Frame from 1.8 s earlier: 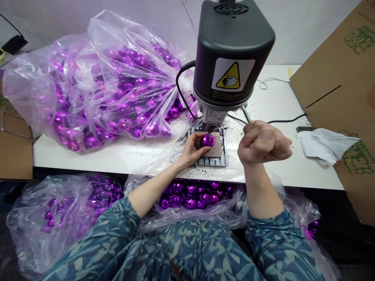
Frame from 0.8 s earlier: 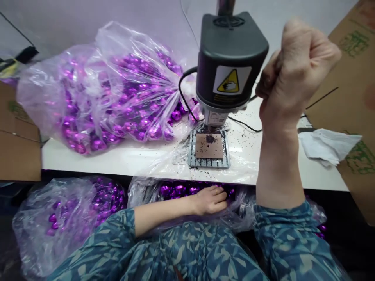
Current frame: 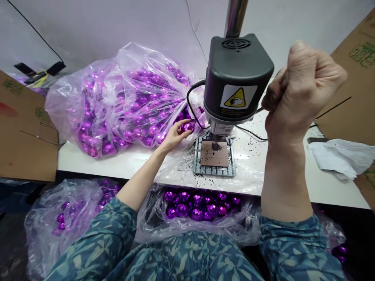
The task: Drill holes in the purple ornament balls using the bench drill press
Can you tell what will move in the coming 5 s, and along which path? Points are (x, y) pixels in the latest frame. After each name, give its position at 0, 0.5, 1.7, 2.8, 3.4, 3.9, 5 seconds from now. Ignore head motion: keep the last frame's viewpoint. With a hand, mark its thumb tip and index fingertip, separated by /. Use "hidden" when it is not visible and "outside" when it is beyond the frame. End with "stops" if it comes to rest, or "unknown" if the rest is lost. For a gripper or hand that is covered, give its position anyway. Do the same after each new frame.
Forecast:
drill press feed lever: (260, 109) (260, 111) (259, 113) (253, 128) (255, 124) (258, 123) (258, 118)
purple ornament ball: (188, 127) (204, 144) (216, 150) (215, 151) (214, 150) hidden hidden
left hand: (192, 130)/(190, 120) (204, 143)/(203, 137) (220, 158)/(213, 145) (219, 158)/(213, 146) (218, 156)/(210, 146) (231, 220)/(234, 213) (184, 126)/(187, 127)
right hand: (296, 43)/(287, 89) (294, 42)/(289, 87) (297, 46)/(289, 89) (275, 138)/(274, 156) (294, 100)/(273, 129) (305, 79)/(286, 103) (307, 72)/(280, 116)

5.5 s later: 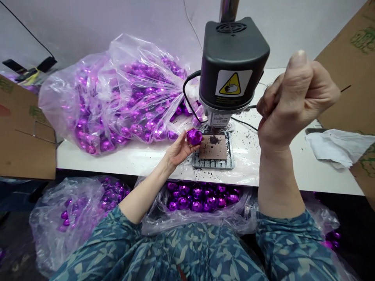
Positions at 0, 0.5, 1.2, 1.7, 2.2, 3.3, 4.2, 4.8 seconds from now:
drill press feed lever: (254, 107) (252, 108) (252, 109) (253, 109) (253, 109) (250, 117) (253, 104) (254, 102)
purple ornament ball: (194, 137) (194, 142) (205, 138) (209, 140) (214, 145) (214, 144) (230, 197) hidden
left hand: (187, 129)/(194, 130) (187, 133)/(197, 137) (206, 143)/(202, 131) (211, 147)/(207, 134) (217, 151)/(211, 139) (218, 151)/(211, 139) (224, 203)/(231, 201) (198, 118)/(196, 111)
right hand: (302, 52)/(275, 101) (301, 59)/(273, 104) (299, 61)/(278, 103) (299, 63)/(280, 103) (301, 62)/(279, 104) (268, 131)/(266, 146) (300, 41)/(279, 92) (304, 44)/(276, 96)

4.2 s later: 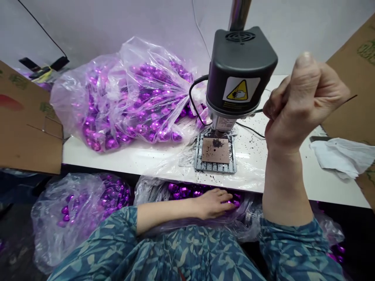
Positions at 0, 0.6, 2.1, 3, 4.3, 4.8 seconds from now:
drill press feed lever: (260, 111) (260, 109) (266, 113) (259, 120) (263, 109) (263, 105)
purple ornament ball: hidden (194, 117) (215, 146) (217, 148) (237, 209) hidden
left hand: (225, 207)/(232, 206) (202, 121)/(200, 114) (218, 153)/(215, 141) (219, 154)/(215, 142) (232, 222)/(246, 223) (186, 121)/(191, 117)
right hand: (308, 54)/(286, 101) (312, 56)/(282, 104) (339, 55)/(289, 107) (292, 117)/(279, 144) (304, 31)/(284, 88) (310, 37)/(288, 92)

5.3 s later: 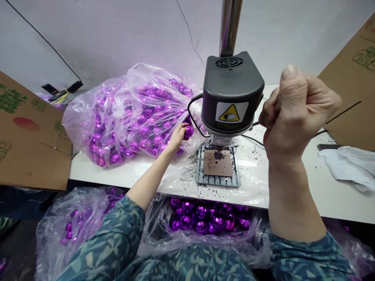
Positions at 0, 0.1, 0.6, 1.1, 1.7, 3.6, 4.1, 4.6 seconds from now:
drill press feed lever: (257, 123) (257, 124) (256, 130) (258, 130) (255, 133) (255, 136) (253, 129) (255, 129)
purple ornament ball: (187, 130) (185, 137) (205, 157) (214, 156) (217, 160) hidden hidden hidden
left hand: (188, 127)/(191, 124) (181, 130)/(186, 131) (207, 161)/(205, 151) (217, 162)/(212, 151) (220, 167)/(216, 153) (233, 225)/(239, 223) (187, 131)/(193, 126) (190, 128)/(191, 123)
right hand: (289, 67)/(280, 113) (289, 67)/(278, 112) (292, 75)/(273, 112) (295, 75)/(276, 114) (293, 93)/(277, 132) (293, 96)/(275, 131) (290, 90)/(274, 133) (291, 97)/(275, 136)

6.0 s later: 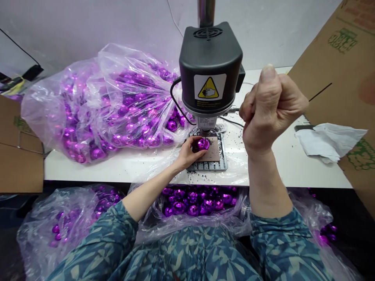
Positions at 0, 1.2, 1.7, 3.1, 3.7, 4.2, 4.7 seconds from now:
purple ornament ball: (203, 144) (206, 146) (206, 146) (223, 200) hidden hidden hidden
purple ornament ball: (172, 125) (172, 125) (172, 125) (172, 125) (175, 121) (193, 145) (199, 142)
left hand: (206, 151)/(202, 139) (209, 152)/(203, 140) (209, 152)/(204, 140) (220, 210)/(225, 206) (179, 127)/(176, 116) (193, 142)/(193, 136) (196, 142)/(193, 136)
right hand: (282, 63)/(257, 112) (267, 73)/(255, 118) (258, 115)/(256, 140) (264, 58)/(256, 104) (267, 55)/(256, 105) (267, 59)/(258, 105) (272, 58)/(256, 103)

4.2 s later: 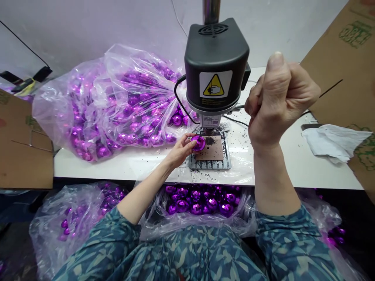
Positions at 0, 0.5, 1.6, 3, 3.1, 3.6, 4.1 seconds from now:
purple ornament ball: (198, 143) (203, 141) (211, 144) (222, 201) hidden hidden hidden
left hand: (197, 141)/(197, 135) (200, 141)/(196, 135) (212, 152)/(207, 139) (221, 218)/(228, 209) (221, 225)/(228, 210) (179, 129)/(184, 126) (182, 128)/(175, 122)
right hand: (276, 55)/(265, 103) (282, 53)/(263, 100) (267, 99)/(263, 130) (264, 46)/(269, 76) (269, 39)/(269, 75) (298, 27)/(262, 86) (286, 25)/(258, 86)

